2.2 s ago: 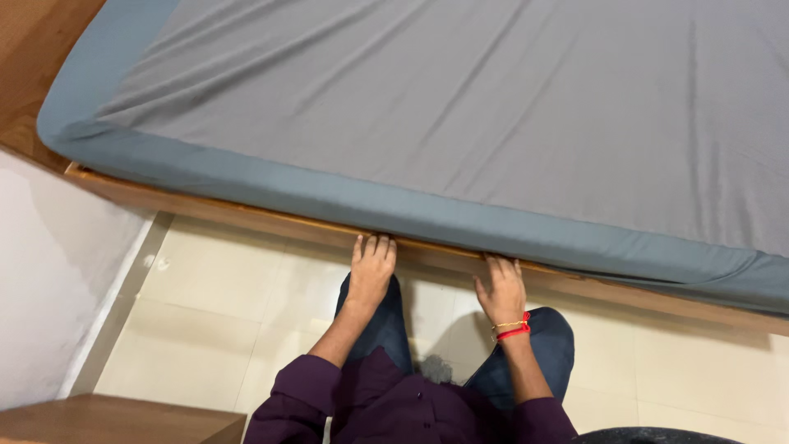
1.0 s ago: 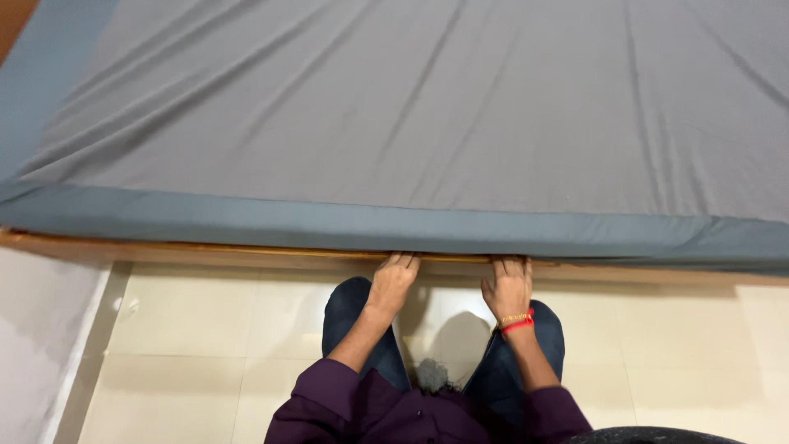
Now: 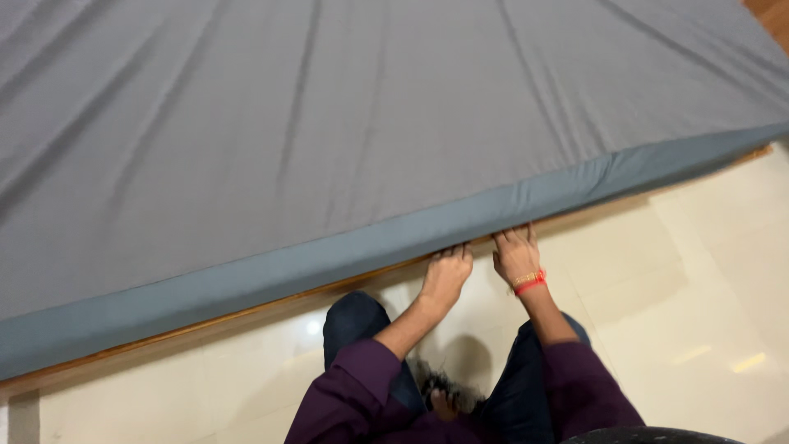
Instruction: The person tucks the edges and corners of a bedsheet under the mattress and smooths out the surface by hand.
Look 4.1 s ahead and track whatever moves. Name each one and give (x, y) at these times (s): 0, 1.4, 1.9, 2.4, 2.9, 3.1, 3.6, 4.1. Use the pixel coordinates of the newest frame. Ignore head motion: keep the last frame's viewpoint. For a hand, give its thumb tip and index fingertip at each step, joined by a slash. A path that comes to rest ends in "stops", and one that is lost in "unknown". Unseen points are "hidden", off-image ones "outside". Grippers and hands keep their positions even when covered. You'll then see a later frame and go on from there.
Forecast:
grey bedsheet with blue border: (345, 130) (404, 120) (406, 113) (401, 103) (385, 99) (383, 94) (389, 100) (387, 92)
left hand: (453, 270)/(464, 246) (484, 258)/(487, 246) (519, 217)/(499, 177) (519, 225)/(511, 172) (499, 203)/(475, 172) (497, 197)/(475, 168) (501, 206)/(485, 177) (499, 200)/(481, 173)
right hand: (495, 254)/(493, 230) (606, 203)/(597, 206) (609, 201)/(599, 210) (675, 168)/(654, 183) (681, 168)/(674, 178) (681, 171)/(699, 171) (717, 175)/(697, 189) (707, 160)/(688, 174)

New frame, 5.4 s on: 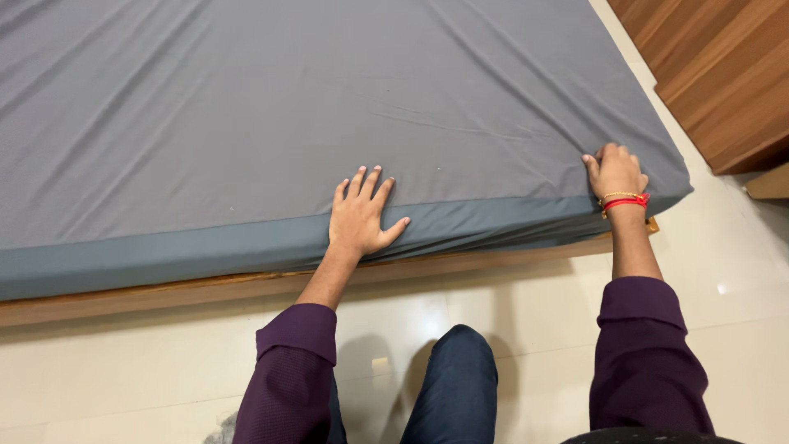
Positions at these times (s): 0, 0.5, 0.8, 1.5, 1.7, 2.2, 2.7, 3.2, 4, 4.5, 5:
grey bedsheet with blue border: (308, 123) (309, 134) (307, 137) (249, 158) (242, 159) (239, 157) (240, 158) (251, 153) (247, 150) (242, 154) (239, 155)
left hand: (405, 220)/(389, 178) (398, 220)/(382, 182) (399, 215)/(380, 178) (368, 241)/(372, 213) (315, 275)/(321, 257) (307, 288)/(311, 270) (313, 291)/(318, 273) (314, 286)/(321, 279) (327, 280)/(331, 275) (275, 292)/(277, 273) (275, 296)/(275, 273)
right hand: (583, 158)/(602, 157) (599, 154)/(606, 159) (593, 157)/(599, 160) (379, 262)/(373, 256) (384, 260)/(378, 252) (393, 270)/(383, 261) (391, 278)/(382, 262) (390, 286)/(384, 259) (367, 284)/(363, 267) (360, 283)/(361, 256) (342, 291)/(338, 269)

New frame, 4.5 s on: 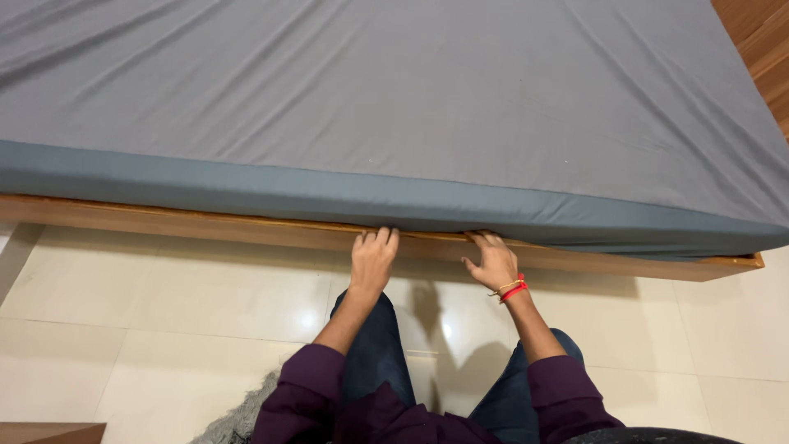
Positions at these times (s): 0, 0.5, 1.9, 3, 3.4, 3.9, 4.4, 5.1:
grey bedsheet with blue border: (388, 109) (388, 109) (412, 117) (422, 110) (441, 107) (449, 110) (450, 109) (456, 110)
left hand: (388, 246)/(395, 229) (385, 250)/(391, 228) (505, 260)/(521, 248) (555, 288)/(560, 283) (568, 260)/(587, 255) stops
right hand: (465, 257)/(470, 232) (451, 260)/(452, 238) (560, 265)/(559, 255) (598, 265)/(594, 250) (590, 277)/(592, 256) (637, 284)/(643, 255) (628, 291)/(645, 257) (661, 290)/(669, 256)

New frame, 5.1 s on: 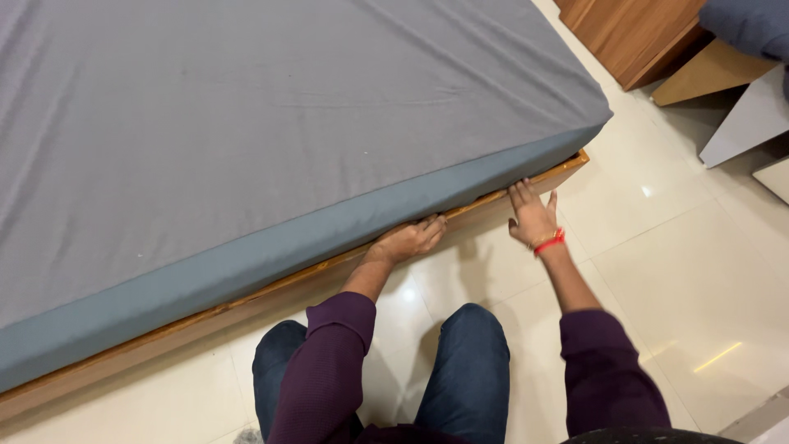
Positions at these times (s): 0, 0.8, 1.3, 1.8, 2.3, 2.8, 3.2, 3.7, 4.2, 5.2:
grey bedsheet with blue border: (247, 136) (251, 131) (244, 135) (218, 141) (162, 156) (135, 154) (125, 164) (124, 163) (111, 170) (82, 174)
left hand: (428, 231)/(443, 220) (425, 229)/(440, 219) (427, 230)/(440, 218) (427, 231)/(442, 218) (203, 243)/(193, 227) (198, 233)/(200, 232) (206, 255)/(190, 245) (173, 271)/(166, 274) (161, 297)/(145, 291) (32, 294)/(35, 294)
right hand: (514, 221)/(509, 188) (526, 212)/(525, 178) (534, 202)/(527, 186) (454, 170)/(456, 149) (462, 155)/(466, 153) (462, 150)/(465, 150) (349, 197)/(347, 189) (356, 190)/(359, 188) (345, 211)/(349, 189) (218, 232)/(201, 218)

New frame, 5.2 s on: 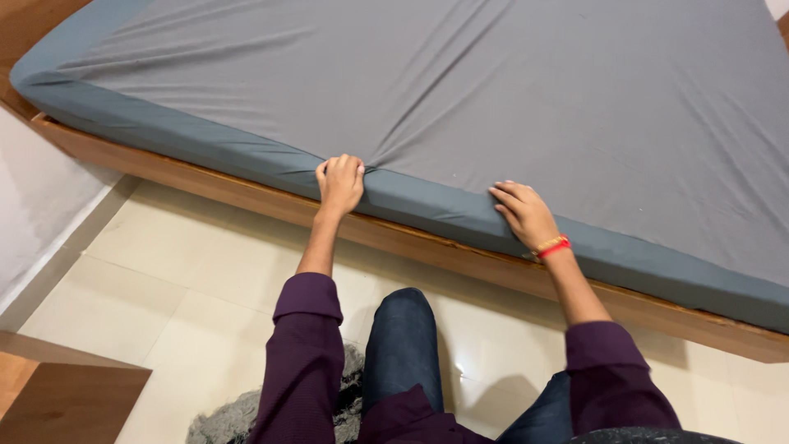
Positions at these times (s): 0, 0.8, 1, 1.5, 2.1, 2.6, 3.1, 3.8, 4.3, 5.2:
grey bedsheet with blue border: (456, 117) (447, 120) (445, 117) (441, 118) (439, 126) (440, 126) (432, 125) (427, 125) (429, 127) (426, 135)
left hand: (362, 167)/(361, 168) (378, 166)/(364, 173) (369, 174)/(353, 183) (365, 200)/(353, 186) (360, 186)/(352, 197) (348, 217)/(342, 208) (331, 213)/(333, 204) (330, 220)/(325, 223) (358, 229)/(351, 219) (387, 240)/(396, 232)
right hand: (498, 204)/(496, 188) (476, 192)/(477, 192) (493, 203)/(492, 208) (483, 208)/(485, 211) (481, 209)/(492, 218) (466, 232)/(497, 240) (486, 240)/(478, 238) (462, 245)/(468, 247) (460, 249)/(448, 248) (455, 268)/(450, 256)

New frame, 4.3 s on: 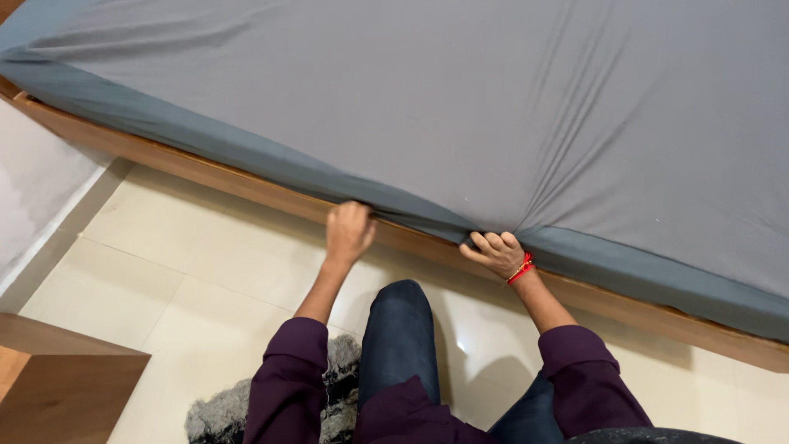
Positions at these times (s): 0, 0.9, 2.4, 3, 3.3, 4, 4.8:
grey bedsheet with blue border: (450, 113) (446, 122) (446, 126) (449, 129) (446, 133) (460, 133) (489, 137)
left hand: (373, 222)/(365, 211) (403, 234)/(412, 226) (388, 249)/(392, 228) (370, 228)/(369, 213) (368, 229)/(370, 212) (402, 241)/(403, 219) (486, 272)/(498, 258)
right hand: (478, 243)/(466, 242) (473, 263)/(468, 250) (432, 265)/(437, 238) (415, 268)/(418, 239) (389, 269)/(394, 228) (397, 259)/(395, 236) (524, 299)/(532, 272)

